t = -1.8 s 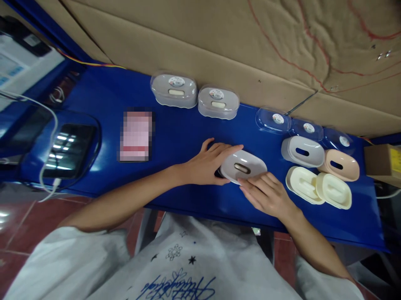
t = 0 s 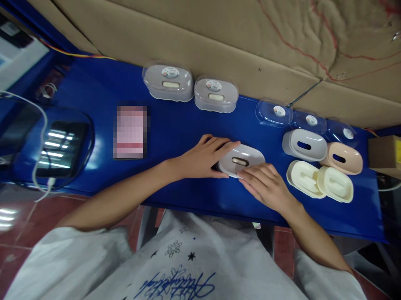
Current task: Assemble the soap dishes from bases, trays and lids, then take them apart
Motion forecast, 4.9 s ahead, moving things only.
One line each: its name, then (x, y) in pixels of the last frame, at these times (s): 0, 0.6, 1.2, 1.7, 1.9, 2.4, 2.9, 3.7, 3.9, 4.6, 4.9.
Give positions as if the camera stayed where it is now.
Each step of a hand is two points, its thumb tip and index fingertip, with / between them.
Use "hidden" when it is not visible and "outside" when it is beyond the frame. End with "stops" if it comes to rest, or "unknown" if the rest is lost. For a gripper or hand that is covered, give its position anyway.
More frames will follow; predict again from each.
gray soap tray with cream base: (242, 161) (242, 162) (240, 162) (240, 162) (240, 162) (241, 162) (241, 162) (236, 152) stops
clear lid with sticker: (274, 113) (274, 113) (274, 113) (274, 113) (274, 113) (274, 113) (271, 117) (242, 148) (236, 150) stops
left hand: (229, 176)/(241, 143) (228, 177)/(241, 146) (226, 176)/(240, 149) (225, 176)/(238, 150) (225, 178)/(239, 151) (225, 175)/(240, 149) (226, 174)/(239, 149) (223, 166)/(230, 126) (223, 167)/(232, 130) (228, 171)/(235, 132) (227, 169)/(234, 130)
right hand: (244, 180)/(236, 176) (242, 180)/(234, 175) (242, 181)/(234, 175) (240, 180)/(234, 176) (240, 182)/(233, 176) (263, 144)/(270, 122) (266, 136)/(273, 117) (246, 166)/(249, 141) (240, 169)/(240, 146) (239, 170)/(237, 145) (239, 170)/(237, 144)

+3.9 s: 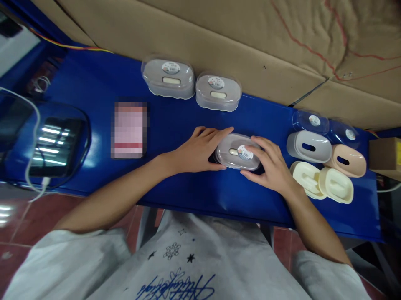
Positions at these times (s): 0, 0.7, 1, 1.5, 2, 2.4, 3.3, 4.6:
gray soap tray with cream base: (237, 152) (236, 153) (235, 151) (239, 152) (260, 108) stops
clear lid with sticker: (239, 150) (236, 150) (236, 149) (240, 149) (263, 104) stops
cream soap dish base: (308, 179) (308, 179) (308, 179) (308, 179) (308, 179) (308, 179) (272, 164) (241, 164)
gray slotted soap tray: (310, 148) (310, 148) (310, 148) (310, 148) (310, 148) (310, 148) (310, 148) (261, 138)
left hand: (225, 167)/(234, 129) (230, 171)/(237, 132) (230, 170)/(237, 130) (231, 167)/(240, 131) (226, 157)/(238, 135) (225, 158)/(237, 142) (227, 164)/(237, 154) (226, 175)/(239, 147)
right hand: (242, 170)/(242, 146) (241, 170)/(240, 145) (241, 171)/(240, 144) (244, 169)/(244, 144) (256, 146)/(252, 141) (264, 146)/(261, 138) (259, 172)/(251, 166) (265, 161)/(279, 130)

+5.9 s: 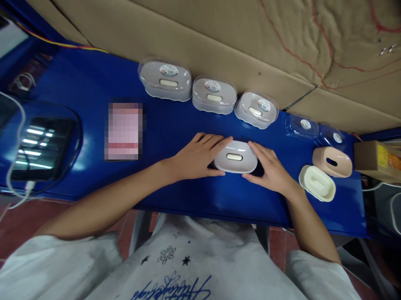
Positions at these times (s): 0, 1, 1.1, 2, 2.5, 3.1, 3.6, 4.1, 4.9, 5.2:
gray slotted soap tray: (236, 157) (236, 159) (237, 161) (236, 172) (236, 172) (236, 171) (235, 171) (235, 171) (236, 168) (236, 167)
clear lid with sticker: (302, 127) (277, 145) (266, 152) (238, 169) (238, 169) (238, 169) (237, 168) (236, 169) (238, 165) (237, 165)
left hand: (225, 173)/(232, 139) (222, 174)/(233, 138) (223, 176)/(232, 137) (227, 187)/(239, 148) (226, 186)/(239, 150) (226, 184)/(239, 148) (226, 184)/(238, 147) (227, 183)/(240, 148) (226, 180)/(238, 146) (231, 187)/(241, 146)
right hand: (244, 175)/(249, 141) (265, 159)/(276, 132) (258, 166)/(264, 137) (238, 185)/(228, 163) (237, 185)/(225, 165) (239, 185)/(229, 163) (238, 184)/(227, 163) (236, 185)/(228, 163) (242, 187)/(242, 150) (241, 187)/(241, 151)

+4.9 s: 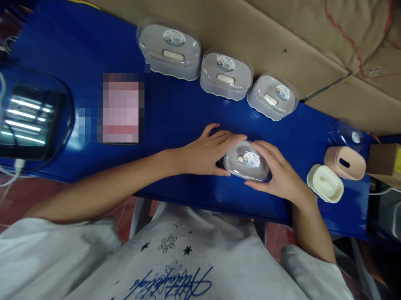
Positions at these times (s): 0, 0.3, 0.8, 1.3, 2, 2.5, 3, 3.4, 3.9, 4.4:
gray slotted soap tray: (245, 162) (245, 161) (246, 162) (263, 161) (318, 121) stops
clear lid with sticker: (247, 159) (247, 159) (248, 159) (266, 158) (323, 117) stops
cream soap dish base: (325, 183) (325, 183) (325, 183) (325, 183) (325, 183) (320, 182) (272, 165) (256, 164) (249, 168) (253, 168)
peach slotted soap tray: (345, 163) (345, 163) (345, 163) (345, 163) (345, 163) (345, 163) (319, 161) (301, 160) (261, 164) (251, 167)
left hand: (231, 173)/(248, 138) (236, 181)/(252, 139) (234, 177)/(250, 142) (234, 171)/(254, 144) (232, 169)/(251, 151) (232, 169)/(248, 151) (231, 170)/(250, 165) (233, 175)/(248, 161) (234, 175)/(254, 146) (234, 181)/(251, 155)
right hand: (247, 182)/(253, 143) (246, 182)/(252, 143) (245, 182)/(253, 141) (263, 181)/(272, 141) (316, 141)/(334, 119) (311, 162)/(307, 155) unknown

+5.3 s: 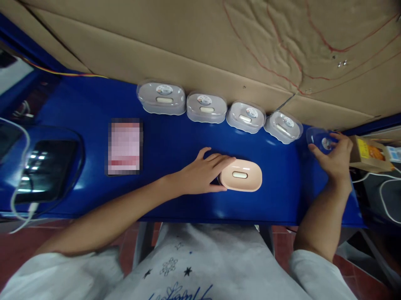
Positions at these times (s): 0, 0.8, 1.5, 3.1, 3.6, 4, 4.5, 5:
peach slotted soap tray: (241, 175) (238, 174) (238, 173) (309, 146) (318, 143) (316, 147) stops
clear lid with sticker: (322, 142) (240, 171) (240, 171) (311, 143) (320, 140) stops
right hand: (306, 146)/(327, 133) (244, 189)/(237, 171) (242, 189)/(236, 169) (302, 154)/(318, 137) (312, 147)/(329, 137) (320, 150)/(335, 141) (314, 154)/(335, 141) (314, 153)/(334, 143)

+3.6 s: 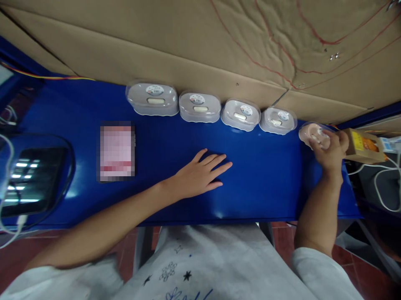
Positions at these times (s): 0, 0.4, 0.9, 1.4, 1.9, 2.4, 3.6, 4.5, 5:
peach slotted soap tray: (314, 137) (312, 142) (311, 141) (311, 140) (310, 139) hidden (309, 128) (310, 130) (307, 127)
clear lid with sticker: (316, 135) (315, 139) (314, 138) (314, 137) (312, 136) hidden (312, 125) (313, 127) (311, 124)
gray soap dish with clear lid: (152, 99) (152, 99) (152, 99) (152, 99) (152, 99) (152, 99) (152, 99) (156, 102) (160, 102)
left hand: (221, 182)/(231, 165) (222, 182)/(230, 166) (221, 182)/(229, 166) (221, 182)/(229, 166) (221, 182)/(229, 166) (221, 182)/(229, 167) (192, 133)/(185, 111) (180, 126)/(171, 100) (183, 128)/(175, 104)
right hand: (308, 142)/(325, 132) (316, 145)/(331, 135) (311, 149)/(331, 135) (310, 148)/(330, 137) (309, 146)/(325, 133) unknown

